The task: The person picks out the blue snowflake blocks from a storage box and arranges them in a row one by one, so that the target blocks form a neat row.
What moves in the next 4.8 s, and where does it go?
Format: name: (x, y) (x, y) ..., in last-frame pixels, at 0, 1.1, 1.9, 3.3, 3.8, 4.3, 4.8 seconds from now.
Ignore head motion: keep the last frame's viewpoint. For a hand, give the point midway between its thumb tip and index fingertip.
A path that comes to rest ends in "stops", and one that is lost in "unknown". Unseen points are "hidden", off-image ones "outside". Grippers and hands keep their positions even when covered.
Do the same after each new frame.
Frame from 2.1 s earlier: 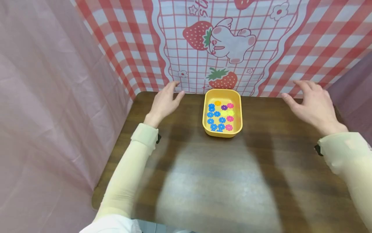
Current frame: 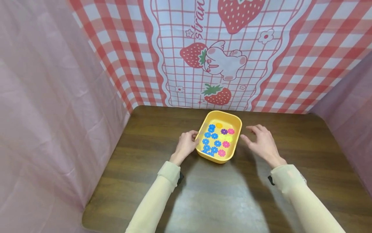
yellow plastic storage box: (219, 137) (216, 156) (216, 165) (217, 169) stops
blue snowflake block: (212, 127) (212, 127) (212, 127) (218, 152) (218, 153) (220, 150) (231, 149)
left hand: (202, 136) (200, 146) (198, 154) (197, 158) stops
right hand: (247, 132) (234, 142) (224, 150) (222, 155) (222, 156) (224, 153) (234, 153)

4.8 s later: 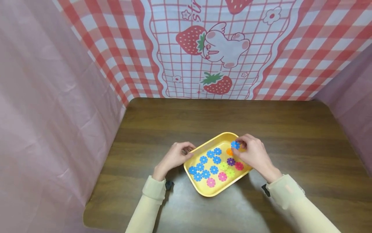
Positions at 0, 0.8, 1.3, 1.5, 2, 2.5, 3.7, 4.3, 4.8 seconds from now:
blue snowflake block: (235, 145) (260, 147) (257, 153) (257, 154) (258, 156) stops
right hand: (237, 146) (261, 148) (258, 154) (258, 155) (258, 156) (258, 157) (254, 145) (234, 143) (224, 147)

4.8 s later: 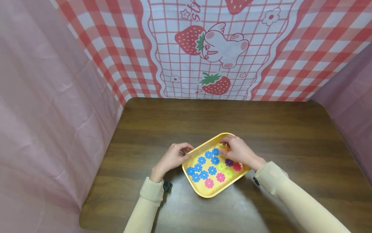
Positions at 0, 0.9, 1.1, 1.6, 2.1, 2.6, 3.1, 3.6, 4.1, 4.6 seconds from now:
blue snowflake block: (216, 152) (216, 151) (216, 151) (216, 152) (218, 149) (224, 147) (236, 143) (256, 144) (263, 151) (264, 155)
right hand: (222, 148) (218, 150) (217, 151) (218, 152) (219, 150) (226, 148) (238, 144) (257, 145) (264, 151) (265, 155)

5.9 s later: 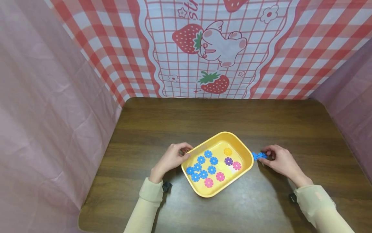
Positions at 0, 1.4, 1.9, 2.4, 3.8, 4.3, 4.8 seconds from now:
right hand: (264, 155) (248, 144) (233, 147) (223, 152) (215, 161) (216, 161) (218, 157)

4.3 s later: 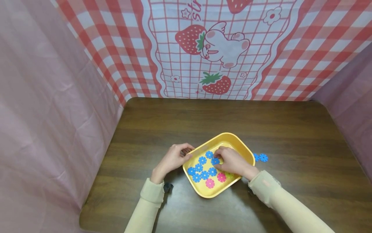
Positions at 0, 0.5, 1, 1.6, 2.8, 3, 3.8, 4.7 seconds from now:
blue snowflake block: (216, 162) (219, 157) (223, 153) (234, 149) (267, 152) (269, 153) (272, 157) (273, 158)
right hand: (217, 162) (220, 157) (225, 154) (235, 150) (269, 152) (271, 153) (274, 157) (274, 158)

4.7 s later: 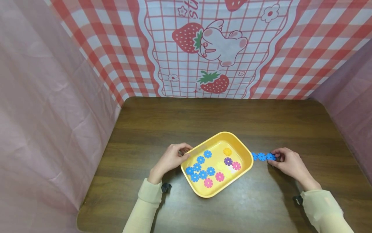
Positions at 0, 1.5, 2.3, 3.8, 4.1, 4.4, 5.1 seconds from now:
right hand: (272, 157) (267, 146) (247, 145) (218, 150) (215, 153) (213, 154) (210, 155)

